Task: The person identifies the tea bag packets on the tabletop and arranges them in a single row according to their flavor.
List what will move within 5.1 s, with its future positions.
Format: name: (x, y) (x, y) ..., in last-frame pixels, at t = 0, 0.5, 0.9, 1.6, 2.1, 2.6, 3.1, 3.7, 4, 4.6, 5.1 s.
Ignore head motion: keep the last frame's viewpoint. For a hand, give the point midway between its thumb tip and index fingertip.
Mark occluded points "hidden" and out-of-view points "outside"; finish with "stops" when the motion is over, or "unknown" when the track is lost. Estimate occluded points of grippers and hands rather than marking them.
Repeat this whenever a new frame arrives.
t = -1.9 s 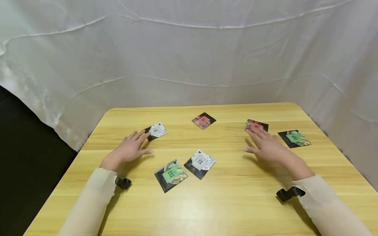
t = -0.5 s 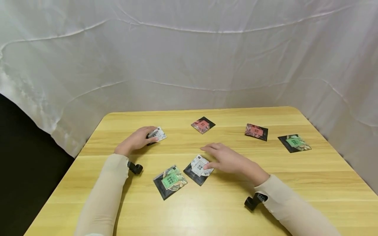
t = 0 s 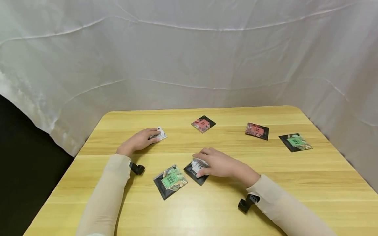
white and black tea packet: (157, 134) (158, 137) (158, 137) (158, 138) (157, 139) (154, 142) stops
white and black tea packet: (199, 169) (202, 167) (207, 161) (206, 160) (207, 160) (206, 158) (202, 155) (197, 151) (193, 149) (189, 147) (185, 145)
left hand: (161, 135) (157, 138) (159, 139) (162, 140) (162, 141) stops
right hand: (196, 164) (202, 164) (207, 161) (201, 161) (203, 161) (202, 159) (197, 156) (192, 152) (189, 150) (184, 149) (180, 146)

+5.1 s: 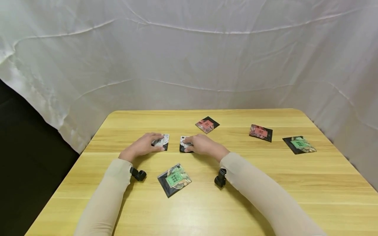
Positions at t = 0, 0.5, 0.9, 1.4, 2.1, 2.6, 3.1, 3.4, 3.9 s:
white and black tea packet: (189, 144) (185, 142) (181, 142) (179, 142) stops
right hand: (184, 146) (181, 144) (177, 144) (173, 143) (172, 144) (172, 143) (172, 142) (174, 141) (174, 150)

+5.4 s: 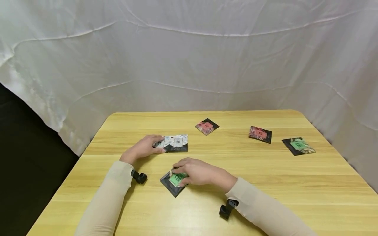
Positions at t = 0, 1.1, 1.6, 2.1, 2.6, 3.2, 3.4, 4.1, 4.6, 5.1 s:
green and black tea packet: (177, 180) (180, 178) (182, 176) (187, 174) (193, 171) (197, 166) (200, 163) (201, 158) (201, 154) (200, 150)
right hand: (176, 178) (176, 176) (178, 178) (183, 177) (189, 173) (193, 168) (195, 166) (197, 159) (196, 156) (194, 152)

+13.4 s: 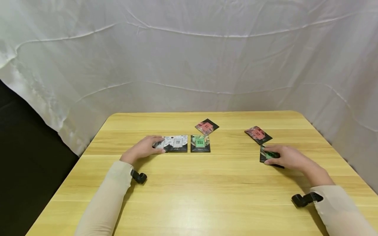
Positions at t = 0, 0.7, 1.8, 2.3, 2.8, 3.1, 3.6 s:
green and black tea packet: (272, 157) (261, 155) (242, 151) (236, 149) (230, 147) (228, 146) hidden
right hand: (264, 155) (254, 155) (235, 152) (229, 151) (223, 147) (221, 146) unknown

